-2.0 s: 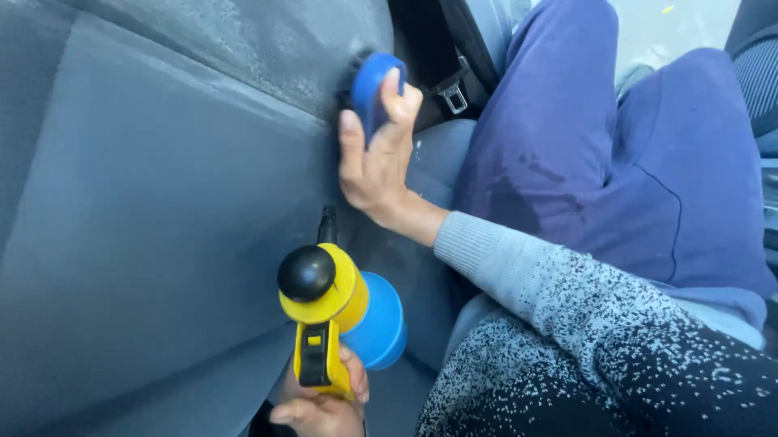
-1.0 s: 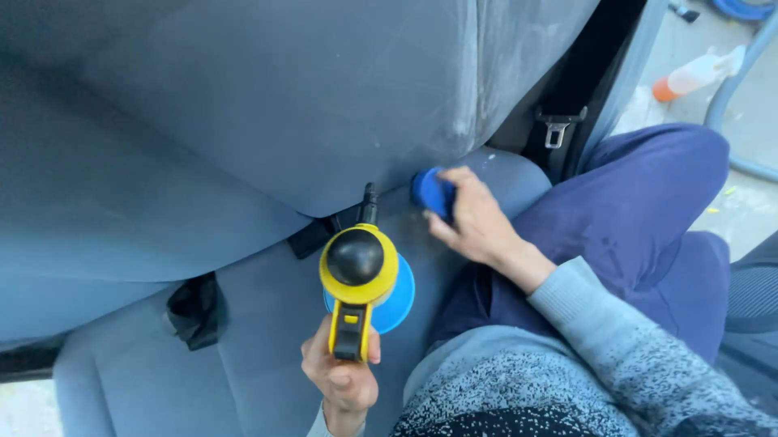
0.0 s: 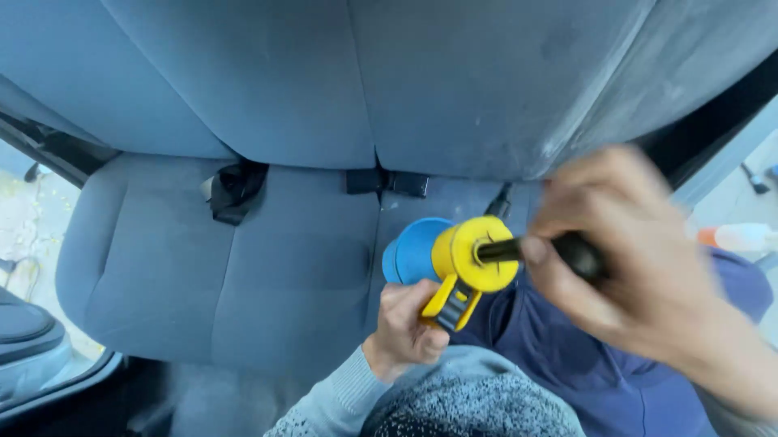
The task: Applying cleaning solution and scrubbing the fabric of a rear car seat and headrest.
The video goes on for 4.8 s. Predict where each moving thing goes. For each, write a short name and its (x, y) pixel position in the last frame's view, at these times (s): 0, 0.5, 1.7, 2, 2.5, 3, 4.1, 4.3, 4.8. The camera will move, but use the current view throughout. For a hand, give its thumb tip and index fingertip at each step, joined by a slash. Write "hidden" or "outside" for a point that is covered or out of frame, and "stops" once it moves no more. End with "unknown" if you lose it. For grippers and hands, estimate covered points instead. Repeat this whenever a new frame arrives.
blue scrub brush with black bristles: (484, 236) (466, 248) stops
yellow and blue pump sprayer: (452, 256) (440, 257) (473, 262) (481, 269) (458, 284) (355, 264) (311, 253) (333, 258) (409, 247)
left hand: (453, 331)/(450, 296) (454, 325)/(448, 294) (482, 322)/(482, 301) (484, 321)/(480, 302) (464, 335)/(456, 313) (277, 345)/(348, 295) (257, 332)/(307, 309) (287, 338)/(331, 312) (363, 321)/(388, 307)
right hand: (520, 261)/(530, 236) (495, 240)/(477, 205) (573, 256)/(529, 219) (577, 261)/(541, 233) (556, 254)/(516, 232) (597, 136)/(599, 127) (546, 189)/(545, 176) (545, 190)/(543, 180) (545, 196)/(542, 189)

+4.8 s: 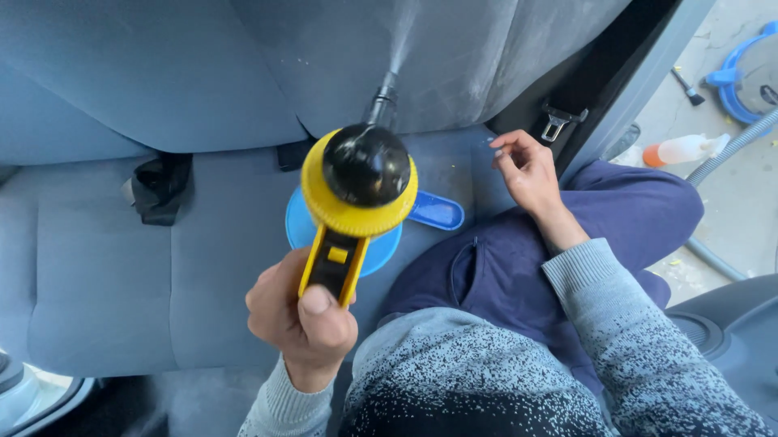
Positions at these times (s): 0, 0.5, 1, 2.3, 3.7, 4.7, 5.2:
blue scrub brush with black bristles: (432, 210) (432, 210) (432, 210) (432, 210) (459, 210) (444, 215) (446, 216)
yellow and blue pump sprayer: (355, 204) (384, 214) (319, 243) (305, 255) (378, 231) (296, 250) (255, 254)
left hand: (310, 281)/(342, 270) (357, 281)/(362, 260) (287, 309)/(312, 301) (279, 304)/(296, 303) (383, 267)/(378, 250) (292, 283)/(286, 273) (234, 291)/(232, 289)
right hand: (498, 153)/(494, 146) (497, 147)/(493, 142) (494, 151)/(491, 144) (501, 161)/(498, 156) (480, 233)/(457, 193) (476, 241)/(452, 204) (477, 243)/(451, 205)

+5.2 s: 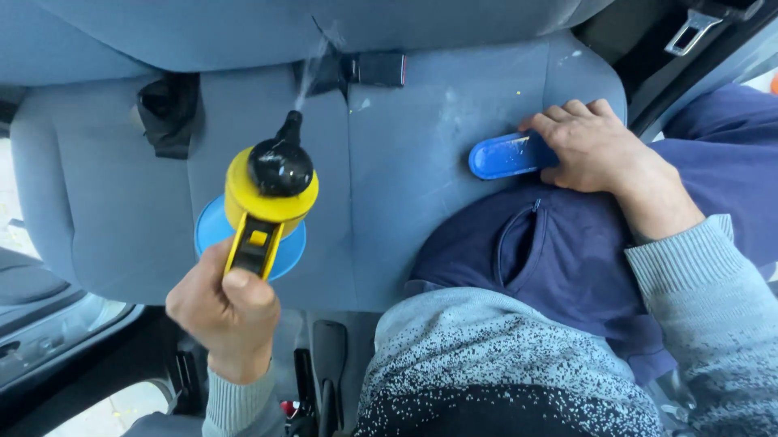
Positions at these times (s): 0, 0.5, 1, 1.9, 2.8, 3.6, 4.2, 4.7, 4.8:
blue scrub brush with black bristles: (513, 154) (523, 150) (527, 138) (556, 106) (674, 46) outside outside outside outside
yellow and blue pump sprayer: (265, 206) (239, 231) (271, 200) (321, 227) (271, 247) (548, 157) (541, 156) stops
left hand: (239, 259)/(246, 244) (166, 335)/(189, 315) (291, 274)/(266, 240) (291, 305)/(298, 261) outside/(247, 397) (513, 238)/(514, 159) outside outside outside
right hand: (547, 178)/(520, 127) (559, 177)/(534, 122) (557, 174)/(544, 113) (576, 146)/(572, 95) (669, 72)/outside outside/(718, 68) (418, 74)/outside (559, 20)/outside (592, 21)/outside

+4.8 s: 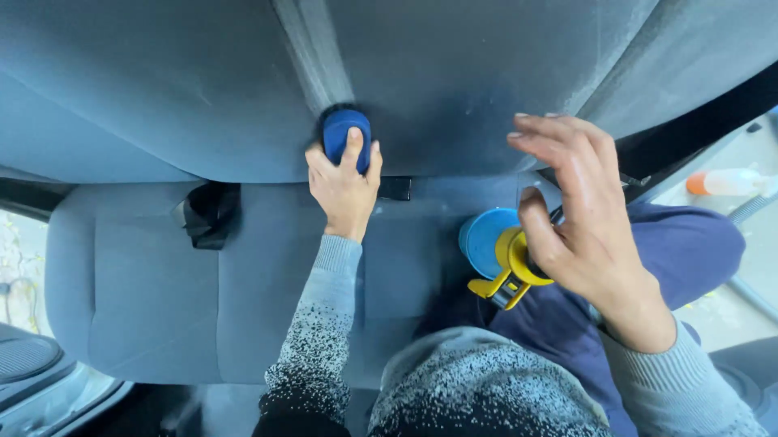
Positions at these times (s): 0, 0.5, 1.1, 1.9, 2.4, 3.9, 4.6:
blue scrub brush with black bristles: (345, 136) (404, 33) (413, 130) (452, 16) (476, 25) (549, 119) (543, 101)
left hand: (373, 137)/(353, 115) (434, 4)/outside (427, 123)/(438, 100) (482, 47)/(490, 7) (502, 52)/(510, 21) (586, 57)/(618, 25) (551, 113)/(573, 108)
right hand: (535, 202)/(520, 148) (572, 202)/(550, 150) (616, 194)/(600, 140) (654, 192)/(640, 139) (657, 174)/(646, 113) (670, 162)/(667, 107) (656, 169)/(670, 131)

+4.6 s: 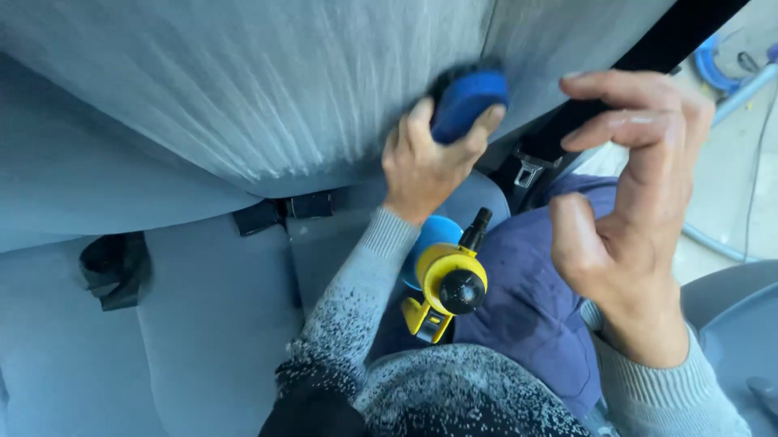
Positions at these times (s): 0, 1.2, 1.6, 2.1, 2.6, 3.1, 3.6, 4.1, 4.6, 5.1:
blue scrub brush with black bristles: (468, 102) (209, 160) (234, 149) (216, 89) (234, 83) (254, 76) (327, 170) (369, 160) (378, 87) (428, 122)
left hand: (479, 113)/(498, 111) (248, 136)/(206, 122) (277, 153)/(250, 133) (292, 112)/(257, 101) unknown
right hand: (579, 186)/(589, 148) (494, 236)/(488, 183) (485, 233)/(473, 202) (508, 238)/(510, 202) (520, 233)/(511, 190) (534, 244)/(527, 194) (543, 238)/(544, 195) (576, 227)/(587, 195) (591, 229)/(599, 189) (592, 243)/(604, 206)

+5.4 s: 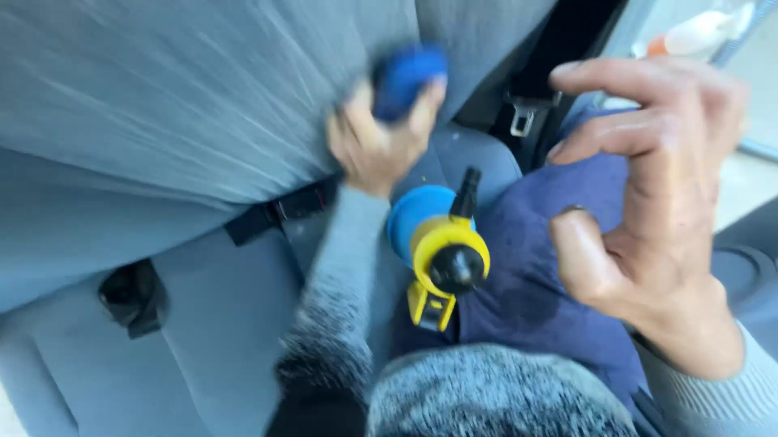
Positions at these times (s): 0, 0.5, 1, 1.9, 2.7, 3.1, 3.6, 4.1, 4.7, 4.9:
blue scrub brush with black bristles: (407, 83) (436, 131) (258, 282) (231, 285) (237, 281) (252, 264) (239, 266) (242, 249) (228, 256) (224, 254)
yellow and blue pump sprayer: (440, 243) (454, 238) (366, 323) (371, 339) (354, 360) (433, 341) hidden hidden (516, 355) (447, 364)
left hand: (433, 90)/(431, 87) (428, 159)/(444, 149) (276, 277)/(224, 276) (235, 280)/(183, 276) (244, 277)/(194, 270) (255, 261)/(206, 252) (249, 262)/(191, 254) (264, 251)/(198, 236) (254, 262)/(171, 241) (257, 263)/(168, 243)
right hand: (578, 199)/(592, 146) (423, 358)/(439, 300) (395, 382)/(370, 387) (397, 393)/(368, 402) (400, 429)/outside (440, 411)/(412, 381) unknown

